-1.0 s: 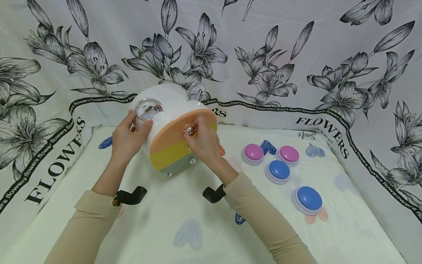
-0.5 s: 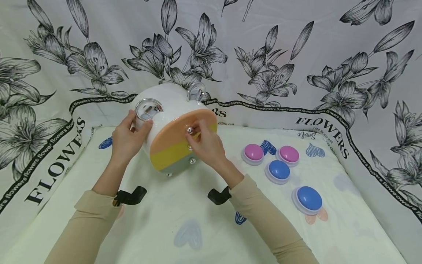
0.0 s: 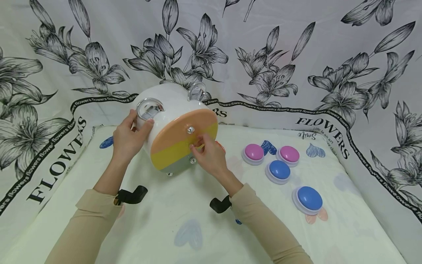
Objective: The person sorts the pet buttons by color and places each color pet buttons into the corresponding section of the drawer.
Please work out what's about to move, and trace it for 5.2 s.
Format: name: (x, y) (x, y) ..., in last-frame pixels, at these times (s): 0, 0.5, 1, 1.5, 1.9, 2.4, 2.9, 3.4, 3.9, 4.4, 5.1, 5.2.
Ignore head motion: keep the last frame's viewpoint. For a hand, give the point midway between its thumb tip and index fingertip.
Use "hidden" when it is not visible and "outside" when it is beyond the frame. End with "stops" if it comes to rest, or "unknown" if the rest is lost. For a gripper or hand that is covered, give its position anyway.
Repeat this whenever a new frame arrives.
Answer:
yellow drawer: (183, 148) (183, 148) (183, 148) (186, 150) (188, 151) (190, 153) (193, 156) (195, 158) (197, 160) stops
right hand: (189, 144) (186, 148) (186, 147) (190, 151) (194, 154) (199, 161) (204, 167) (207, 172) (210, 176) (211, 180) stops

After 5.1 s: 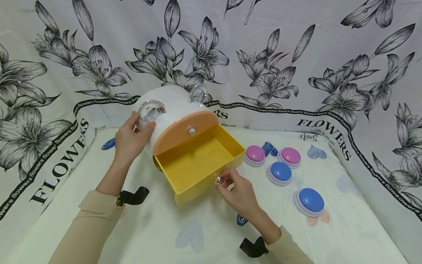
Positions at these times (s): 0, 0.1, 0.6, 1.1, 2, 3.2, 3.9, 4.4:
blue pet button: (310, 202) (310, 202) (310, 202) (310, 202) (310, 201) (308, 195) (294, 175) (284, 161)
right hand: (214, 182) (215, 183) (251, 176) (294, 176) (309, 194) (308, 195) (294, 174) (283, 160)

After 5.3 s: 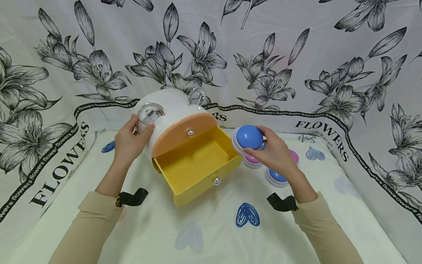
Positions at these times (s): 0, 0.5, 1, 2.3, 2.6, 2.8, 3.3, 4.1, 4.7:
blue pet button: (249, 139) (231, 140) (216, 145) (181, 168) (179, 169) (180, 169) (181, 169) stops
right hand: (247, 138) (228, 140) (213, 144) (176, 168) (174, 168) (176, 169) (177, 168) (192, 154) (226, 136)

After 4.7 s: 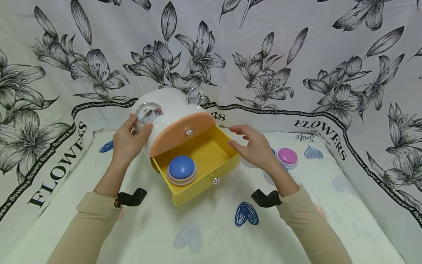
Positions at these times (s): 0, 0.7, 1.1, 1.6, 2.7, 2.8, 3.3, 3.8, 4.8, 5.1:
blue pet button: (272, 177) (272, 177) (272, 177) (277, 173) (276, 172) (277, 173) (277, 171) (275, 164) (262, 141) (252, 135)
right hand: (225, 136) (261, 145) (273, 154) (278, 164) (276, 171) (275, 172) (276, 170) (274, 163) (260, 139) (250, 132)

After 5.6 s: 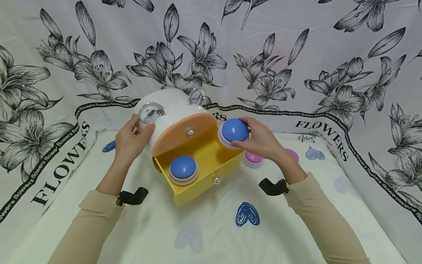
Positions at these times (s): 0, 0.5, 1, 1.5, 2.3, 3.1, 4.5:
blue pet button: (233, 133) (219, 140) (209, 147) (207, 151) stops
right hand: (231, 131) (215, 140) (204, 146) (202, 150) (204, 151) (214, 142) (215, 181)

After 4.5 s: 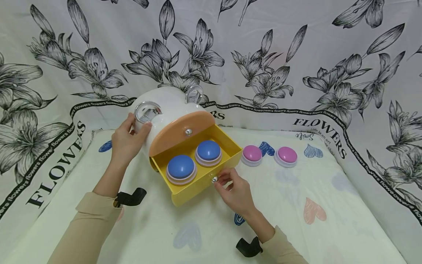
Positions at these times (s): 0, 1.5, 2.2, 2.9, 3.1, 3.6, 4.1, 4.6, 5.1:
yellow drawer: (195, 163) (193, 160) (189, 156) (185, 153) (184, 152) stops
right hand: (213, 181) (205, 174) (196, 164) (188, 154) (186, 152) (184, 150) (183, 149) (185, 151) (188, 162)

